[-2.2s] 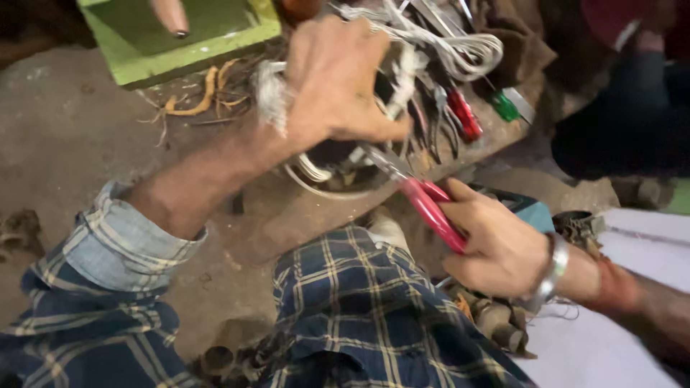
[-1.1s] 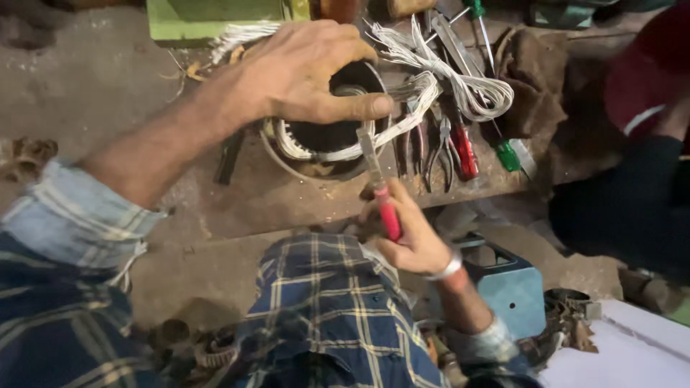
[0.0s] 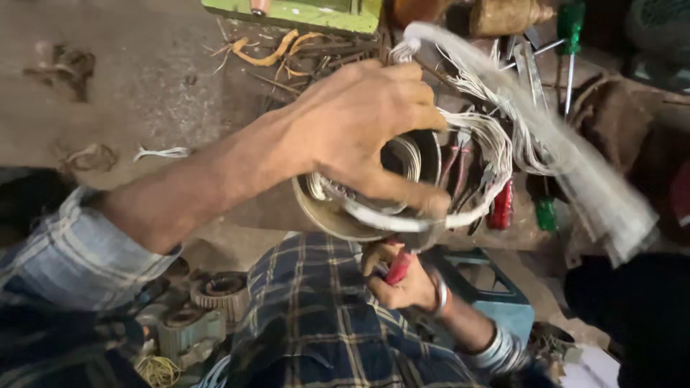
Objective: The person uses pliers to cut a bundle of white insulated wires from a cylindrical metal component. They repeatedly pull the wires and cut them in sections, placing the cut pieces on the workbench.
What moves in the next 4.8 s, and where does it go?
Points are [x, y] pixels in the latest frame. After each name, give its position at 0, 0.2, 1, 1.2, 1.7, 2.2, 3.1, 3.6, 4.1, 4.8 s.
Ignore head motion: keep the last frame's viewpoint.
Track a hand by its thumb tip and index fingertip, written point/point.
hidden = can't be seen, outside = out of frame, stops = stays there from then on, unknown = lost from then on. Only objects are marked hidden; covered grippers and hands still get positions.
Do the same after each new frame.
red-handled pliers: [405, 254] [405, 230] [466, 168] [462, 173] stops
green cylindrical metal motor housing: [369, 172] [379, 191] stops
white wire bundle: [474, 210] [488, 155] outside [663, 237] outside outside outside [546, 320] [575, 340] [508, 310]
left hand: [426, 215]/[429, 119] [465, 221]/[432, 134] outside/[665, 213] [637, 234]/[595, 230] [562, 330]/[522, 314] [425, 301]/[480, 279] [509, 290]/[475, 276] [517, 343]/[487, 318] [518, 267]/[504, 250] [462, 328]/[458, 278]
right hand: [373, 276]/[367, 270] [397, 279]/[392, 249] [461, 196]/[497, 164] outside/[667, 215] outside/[584, 359] outside [659, 337]/[614, 329] [582, 267]/[541, 281] [635, 362]/[596, 375] [606, 272]/[568, 273]

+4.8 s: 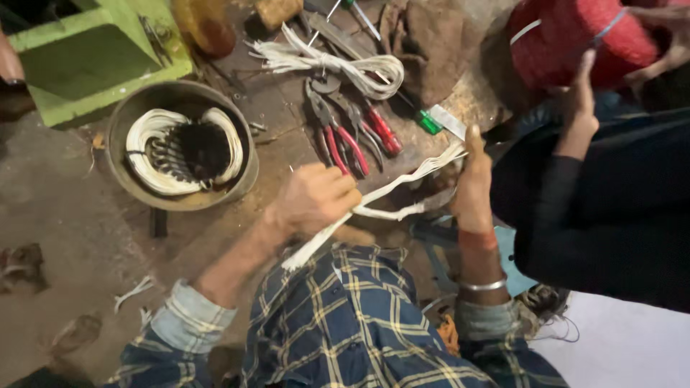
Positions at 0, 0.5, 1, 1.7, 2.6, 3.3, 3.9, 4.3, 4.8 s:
green cylindrical metal motor housing: [182, 145] [182, 145] [170, 135] [181, 139] [207, 153] [205, 154] [216, 161] [199, 155] [203, 154]
white wire bundle: [388, 192] [435, 231] [402, 39] [392, 54] stops
white wire bundle: [142, 149] [142, 149] [142, 149] [142, 149] [156, 183] [154, 175] [187, 155] [159, 171] [185, 169]
left hand: [374, 233]/[350, 198] [405, 233]/[399, 248] [235, 135]/[189, 104] [251, 199]/[214, 121] [168, 192]/[257, 135] [182, 215]/[203, 156] [187, 211]/[196, 189] [188, 217]/[216, 144] [203, 223]/[206, 160]
right hand: [475, 127]/[455, 148] [559, 293]/[536, 230] outside/[480, 15] [385, 128]/[384, 119] [241, 183]/[247, 148] [219, 204]/[217, 173] [234, 194]/[250, 148] [204, 221]/[207, 170] [247, 212]/[254, 167]

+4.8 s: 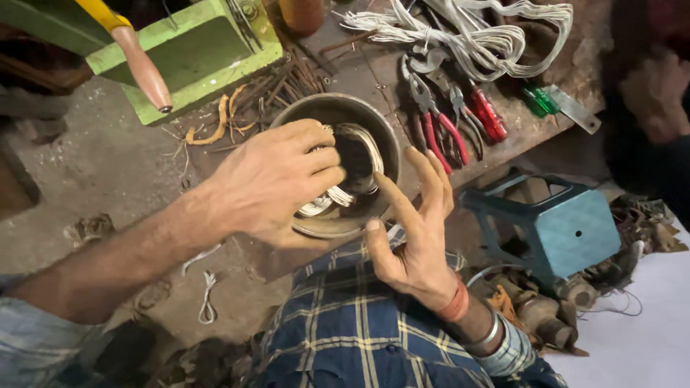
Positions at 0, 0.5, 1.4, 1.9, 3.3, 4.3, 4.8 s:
red-handled pliers: [430, 113] [430, 113] [430, 113] [430, 113] [500, 142] [433, 212] [415, 193]
green cylindrical metal motor housing: [333, 165] [335, 158] [322, 158] [315, 163] [328, 158] [312, 180] [323, 178]
white wire bundle: [337, 194] [338, 192] [335, 192] [333, 169] [310, 172] [315, 170] [337, 175]
left hand: [332, 237]/[334, 170] [355, 250]/[350, 111] [355, 248]/[345, 129] [318, 274]/[345, 166] [387, 197]/[302, 142] [332, 183]/[309, 176] [350, 214]/[333, 202]
right hand: [375, 224]/[383, 175] [370, 222]/[380, 173] [444, 199]/[447, 178] [461, 177]/[463, 159] [459, 159]/[461, 139] [539, 285]/[430, 200] [502, 246]/[415, 208]

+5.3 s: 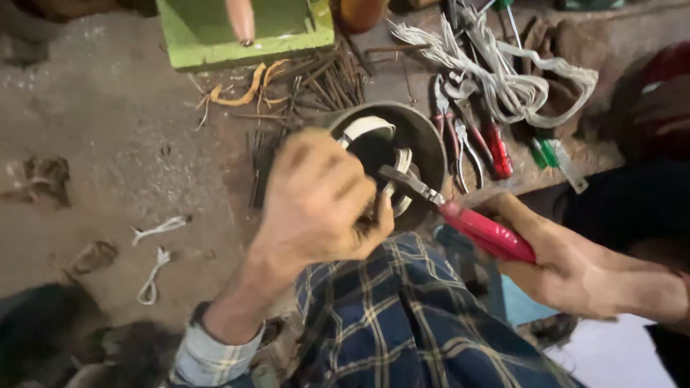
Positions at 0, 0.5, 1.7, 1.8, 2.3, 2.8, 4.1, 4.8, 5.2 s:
red-handled pliers: [453, 212] [444, 282] [431, 199] [432, 197] [439, 192] [433, 199] [454, 185] [468, 214] [496, 260]
green cylindrical metal motor housing: [383, 167] [375, 181] [371, 157] [370, 156] [380, 155] [377, 158] [370, 167] [370, 179] [386, 196]
white wire bundle: [401, 167] [398, 243] [379, 168] [377, 170] [405, 155] [399, 157] [406, 169] [405, 204] [437, 223]
left hand: [393, 189]/[369, 180] [403, 150]/[410, 138] [405, 202]/[369, 151] [410, 194]/[365, 157] [430, 166]/[402, 142] [406, 160]/[400, 147] [401, 162]/[391, 147] [382, 210]/[382, 199] [409, 252]/[409, 233]
right hand: [499, 267]/[457, 214] [463, 310]/[455, 277] [514, 248]/[422, 195] [515, 241]/[423, 189] [518, 255]/[428, 192] [502, 269]/[426, 214] [491, 262]/[457, 246] [517, 265]/[523, 239] [538, 300]/[536, 287]

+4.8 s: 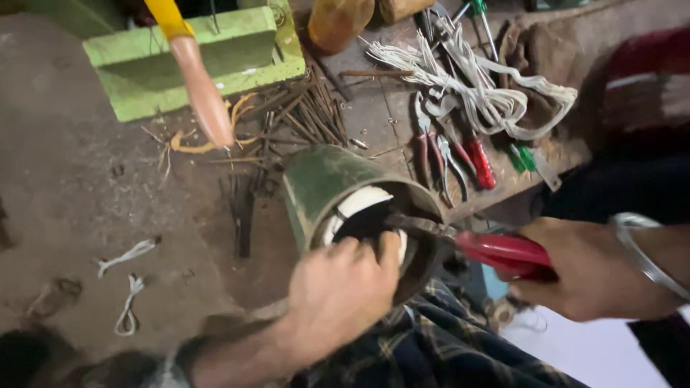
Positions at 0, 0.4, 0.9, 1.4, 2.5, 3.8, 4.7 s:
red-handled pliers: [461, 241] [495, 288] [486, 292] [458, 307] [420, 258] [406, 254] [451, 288]
green cylindrical metal motor housing: [364, 228] [380, 236] [386, 228] [375, 233] [367, 218] [375, 214] [368, 212]
white wire bundle: [400, 242] [433, 256] [433, 265] [405, 272] [377, 233] [367, 225] [424, 338]
left hand: [381, 261]/[380, 250] [412, 297]/[409, 276] [410, 282]/[406, 269] [386, 296]/[391, 272] [414, 303]/[381, 251] [370, 245]/[373, 206] [374, 275]/[361, 244]
right hand: [515, 292]/[516, 261] [538, 327]/[533, 311] [506, 321]/[503, 298] [490, 360]/[497, 355] [437, 279]/[433, 259] [418, 320]/[404, 303] [435, 290]/[426, 265]

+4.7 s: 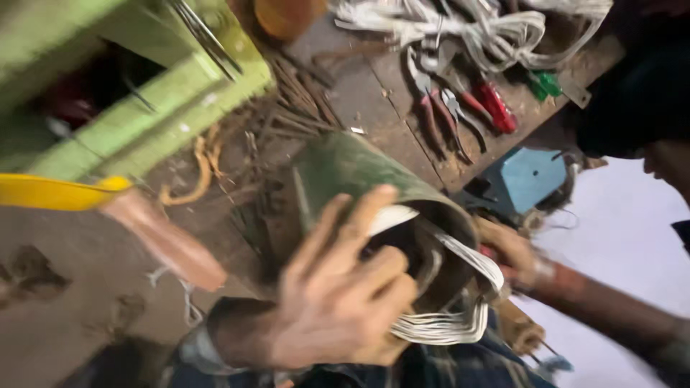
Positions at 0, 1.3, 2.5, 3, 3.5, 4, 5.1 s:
red-handled pliers: [487, 257] [450, 248] hidden [460, 187] [456, 237] [441, 222] [534, 214]
green cylindrical metal motor housing: [388, 237] [401, 234] [401, 239] [386, 210] [371, 205] [384, 211] [392, 191]
white wire bundle: [469, 313] [384, 189] [477, 314] [382, 202] [347, 193] [388, 260] [444, 215]
left hand: [412, 307]/[391, 281] [449, 217]/[407, 196] [403, 300]/[391, 271] [367, 236]/[373, 211] [357, 218]/[351, 200] [373, 254]/[347, 207] [370, 264]/[355, 234]
right hand: [471, 264]/[456, 235] [486, 294]/[451, 301] [472, 244]/[464, 223] [470, 223]/[456, 193] [512, 287]/[434, 254] [439, 247]/[434, 261] [586, 292]/[522, 263]

